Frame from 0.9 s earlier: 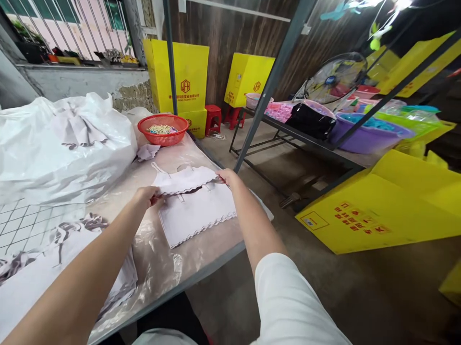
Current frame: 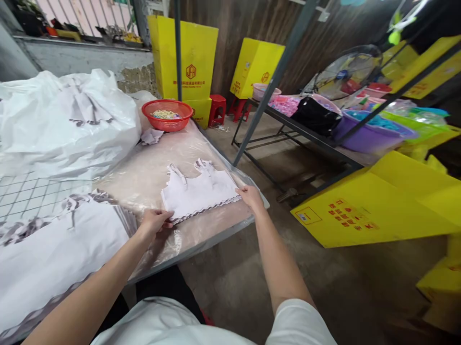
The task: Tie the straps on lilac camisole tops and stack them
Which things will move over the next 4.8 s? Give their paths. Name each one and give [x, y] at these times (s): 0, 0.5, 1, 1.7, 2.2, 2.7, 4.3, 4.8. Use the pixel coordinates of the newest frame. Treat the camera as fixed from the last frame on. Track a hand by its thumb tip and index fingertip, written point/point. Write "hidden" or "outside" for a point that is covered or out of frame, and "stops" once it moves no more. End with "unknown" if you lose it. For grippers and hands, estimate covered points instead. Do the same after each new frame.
lilac camisole top: [58, 257] [58, 257] [42, 275] [77, 252] [65, 252] [66, 259] [53, 259] [49, 265]
left hand: [180, 210]/[170, 216] [172, 218]/[169, 219] [65, 225]/[75, 215] [43, 239]/[56, 224] outside outside outside outside
right hand: [238, 189]/[240, 196] [232, 183]/[238, 189] [86, 216]/[79, 208] [95, 219]/[90, 204] [95, 216]/[78, 198] [90, 216]/[89, 203] [91, 213]/[91, 202] [125, 241]/[132, 241]

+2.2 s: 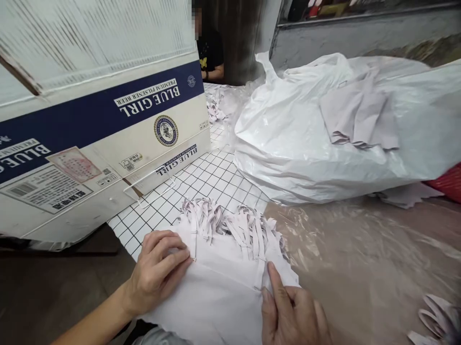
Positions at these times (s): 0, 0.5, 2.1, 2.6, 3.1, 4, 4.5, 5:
lilac camisole top: [216, 292] [215, 289] [203, 285] [198, 298] [200, 333] outside [413, 308] outside
left hand: [183, 254]/[192, 253] [178, 254]/[187, 263] [156, 252]/[157, 234] [131, 311]/[125, 301] [121, 337]/[123, 306] unknown
right hand: [265, 290]/[272, 261] [264, 291]/[270, 265] [276, 307]/[279, 276] outside outside outside unknown

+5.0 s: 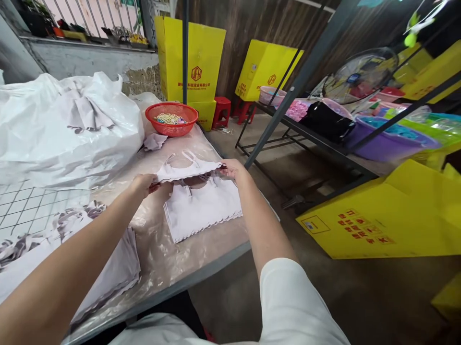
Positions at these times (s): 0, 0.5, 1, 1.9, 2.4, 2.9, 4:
lilac camisole top: [187, 170] [205, 203] [205, 203] [232, 183] stops
lilac camisole top: [72, 268] [72, 268] [72, 268] [26, 290] [20, 291] [9, 294] outside
left hand: [158, 175]/[159, 173] [177, 218]/[166, 222] unknown
right hand: [218, 157]/[219, 158] [239, 191]/[244, 197] [243, 200]/[249, 206] [95, 224]/[90, 221] [96, 225]/[86, 220] [95, 224]/[93, 218] [118, 260]/[129, 252]

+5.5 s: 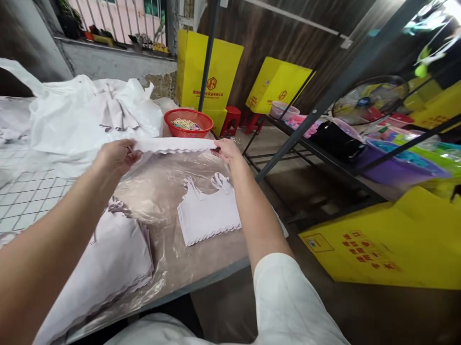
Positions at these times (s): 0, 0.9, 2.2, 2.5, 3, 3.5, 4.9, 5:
lilac camisole top: [173, 146] [217, 211] [223, 207] stops
lilac camisole top: [101, 264] [101, 264] [101, 264] [64, 285] [66, 295] [73, 294] [105, 261] [103, 263]
left hand: [136, 147]/[135, 144] [198, 230]/[187, 234] [185, 231]/[183, 215] [119, 241]/[128, 224] [102, 244]/[109, 225] [103, 242]/[110, 222] outside outside

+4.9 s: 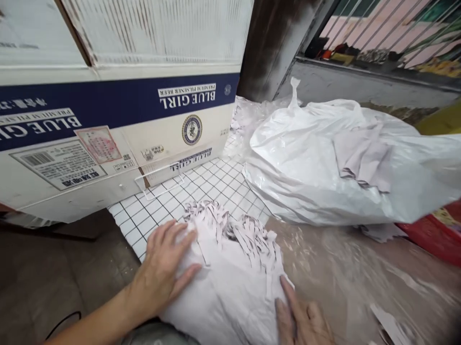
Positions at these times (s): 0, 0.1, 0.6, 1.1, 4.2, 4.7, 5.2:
lilac camisole top: [223, 287] [221, 288] [216, 283] [220, 285] [314, 291] outside outside
left hand: [188, 257]/[193, 231] [172, 263]/[171, 238] [138, 307]/[131, 306] [150, 292]/[145, 282] unknown
right hand: [280, 305]/[285, 279] [290, 321]/[299, 297] outside outside outside outside unknown

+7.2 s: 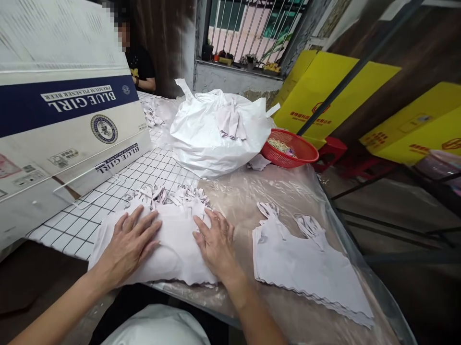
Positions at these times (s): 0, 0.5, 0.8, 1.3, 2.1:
lilac camisole top: [164, 247] [172, 245] [172, 241] [176, 237] [156, 240]
left hand: [154, 238]/[161, 223] [142, 225]/[148, 218] [151, 230]/[161, 217] [142, 220]/[146, 208] [104, 266]/[96, 261]
right hand: [196, 231]/[193, 218] [210, 219]/[206, 209] [210, 219]/[205, 209] [208, 221]/[204, 210] [216, 251]/[220, 252]

